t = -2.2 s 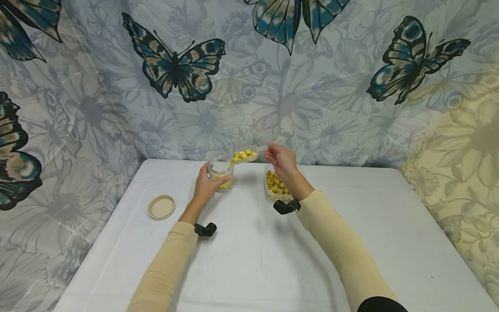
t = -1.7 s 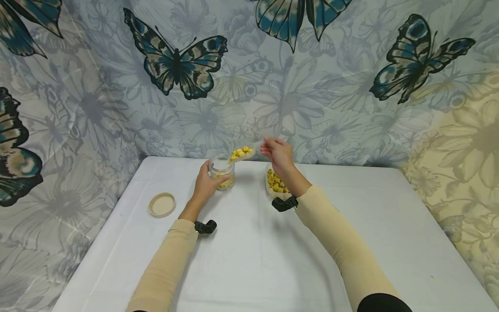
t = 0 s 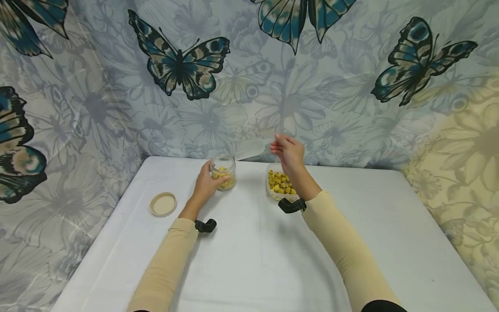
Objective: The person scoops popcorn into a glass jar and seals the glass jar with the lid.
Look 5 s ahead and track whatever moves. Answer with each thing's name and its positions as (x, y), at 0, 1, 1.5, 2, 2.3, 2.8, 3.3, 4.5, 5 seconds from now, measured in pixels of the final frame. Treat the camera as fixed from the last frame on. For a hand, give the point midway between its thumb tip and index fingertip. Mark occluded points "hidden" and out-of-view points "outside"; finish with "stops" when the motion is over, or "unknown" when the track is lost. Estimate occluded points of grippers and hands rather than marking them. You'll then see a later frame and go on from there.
translucent plastic scoop: (255, 148) (264, 151) (271, 152) (279, 152) (287, 154) (295, 156) (302, 159) (310, 168) (309, 171)
left hand: (226, 168) (226, 168) (225, 167) (230, 161) (238, 161) (253, 165) (264, 170) (278, 182) (280, 183)
right hand: (282, 134) (292, 139) (302, 140) (310, 141) (317, 142) (324, 144) (329, 146) (334, 151) (328, 152)

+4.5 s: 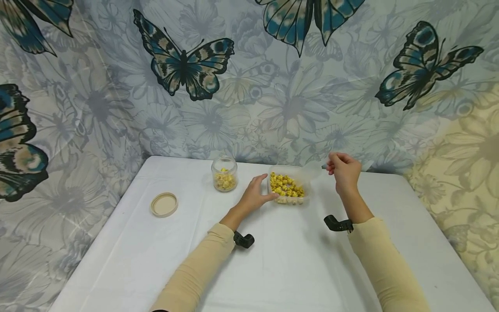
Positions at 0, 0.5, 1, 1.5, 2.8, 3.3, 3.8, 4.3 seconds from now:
translucent plastic scoop: (313, 171) (312, 173) (308, 177) (304, 183) (297, 184) stops
right hand: (337, 153) (331, 155) (320, 157) (323, 165) (317, 177) (319, 178) (320, 178) (324, 179)

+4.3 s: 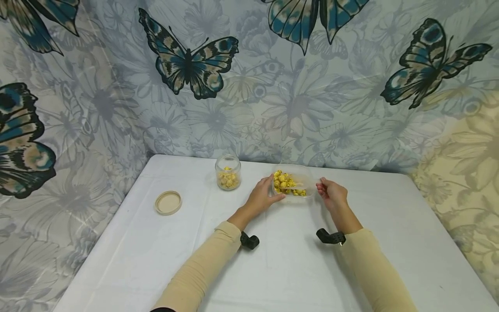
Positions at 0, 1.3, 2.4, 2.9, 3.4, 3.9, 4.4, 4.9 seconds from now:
translucent plastic scoop: (300, 184) (299, 182) (300, 181) (298, 179) (295, 177) (293, 174) (290, 168) (285, 164)
right hand: (328, 178) (331, 178) (334, 175) (333, 173) (331, 170) (328, 168) (325, 161) (319, 155)

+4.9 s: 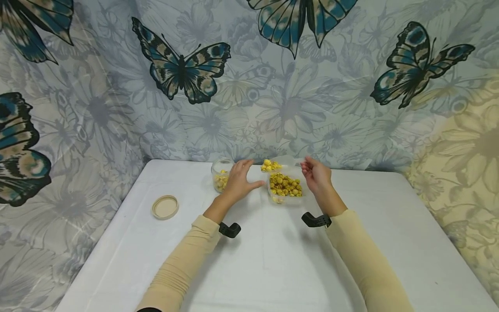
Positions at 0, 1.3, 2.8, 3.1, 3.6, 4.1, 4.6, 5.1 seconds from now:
translucent plastic scoop: (280, 166) (263, 159) (248, 155) (246, 154) (248, 154) (250, 154) stops
left hand: (266, 171) (233, 160) unknown
right hand: (313, 156) (295, 151) (273, 141) (268, 136) (273, 139) (274, 139) (277, 139) (279, 140)

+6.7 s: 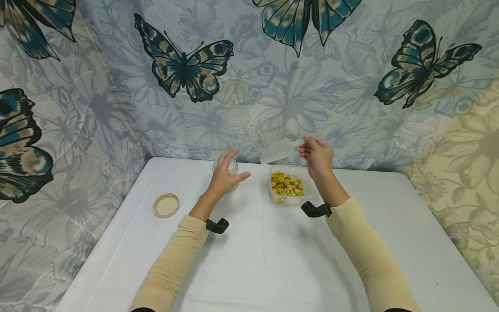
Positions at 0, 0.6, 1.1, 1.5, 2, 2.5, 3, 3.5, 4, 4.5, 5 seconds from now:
translucent plastic scoop: (281, 151) (293, 155) (300, 163) (303, 167) (304, 173) (299, 176) (295, 180) stops
left hand: (250, 162) (260, 166) (271, 175) (276, 180) (282, 183) stops
right hand: (311, 136) (320, 141) (325, 147) (326, 151) (322, 154) (320, 157) (312, 167) (316, 172) (316, 173) (314, 172) (321, 174)

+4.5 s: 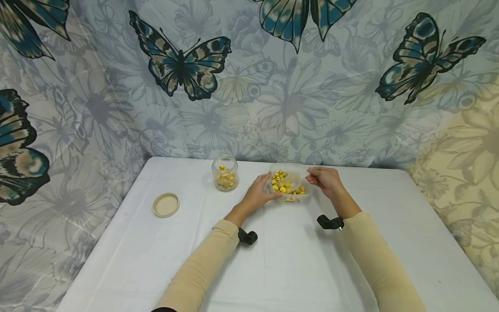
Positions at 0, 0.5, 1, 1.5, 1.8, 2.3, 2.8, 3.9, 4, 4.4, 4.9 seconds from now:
right hand: (315, 170) (321, 172) (326, 172) (328, 172) (328, 171) (329, 171) (329, 172) (330, 169) (331, 169) (329, 166) (325, 163)

